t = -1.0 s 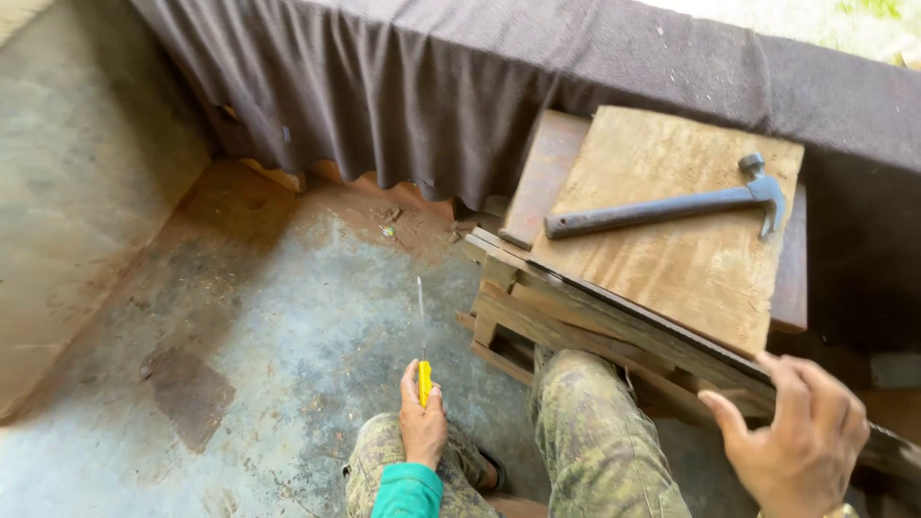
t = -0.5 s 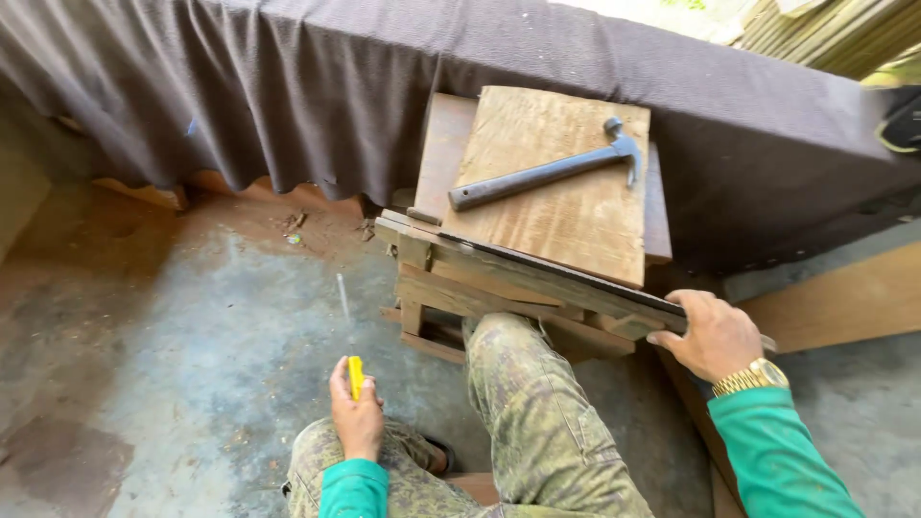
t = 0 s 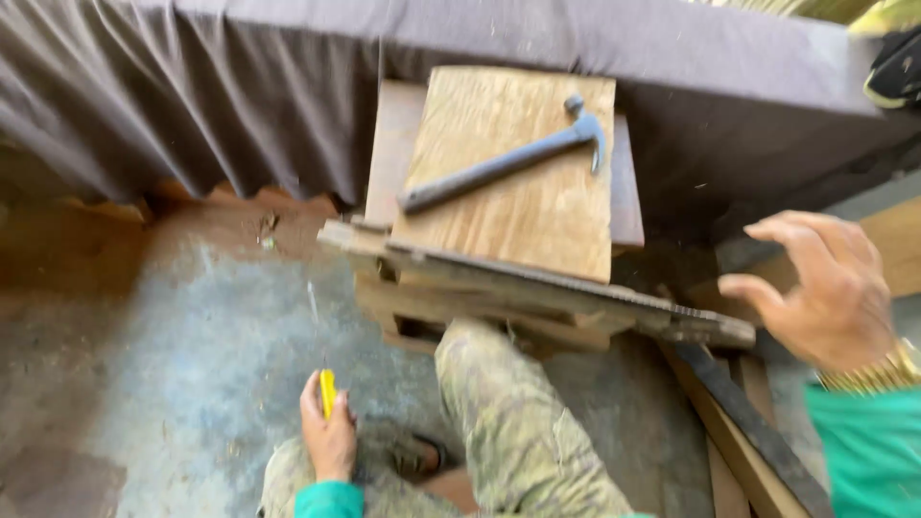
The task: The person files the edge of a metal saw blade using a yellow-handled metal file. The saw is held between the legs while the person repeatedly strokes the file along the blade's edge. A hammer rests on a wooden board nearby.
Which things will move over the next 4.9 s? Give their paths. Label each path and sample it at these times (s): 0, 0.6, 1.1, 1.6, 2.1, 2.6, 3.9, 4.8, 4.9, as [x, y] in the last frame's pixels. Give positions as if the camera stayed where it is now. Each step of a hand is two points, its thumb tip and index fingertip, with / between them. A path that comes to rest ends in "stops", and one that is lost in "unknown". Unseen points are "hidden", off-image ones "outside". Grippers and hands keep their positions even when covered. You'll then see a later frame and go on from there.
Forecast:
yellow-handled metal file: [321, 351] [242, 426] [262, 411] [265, 410] [264, 413] [265, 415] [284, 459] [278, 424] [277, 426]
claw hammer with dark metal handle: [511, 160] [511, 160] [530, 142] stops
left hand: [340, 401]/[320, 376] [292, 491]/[247, 473] [293, 459]/[257, 437] [294, 456]/[260, 437] [292, 459]/[259, 440] [292, 461]/[258, 443] [309, 500]/[287, 486] [303, 474]/[279, 462] [304, 476]/[280, 465]
right hand: [726, 282]/[760, 233] [568, 192]/[559, 136] [539, 148]/[545, 123] [465, 279]/[472, 247] [462, 256]/[465, 254] [397, 245]/[399, 233] [464, 379]/[460, 372] [446, 386]/[454, 385] [449, 396]/[442, 386]

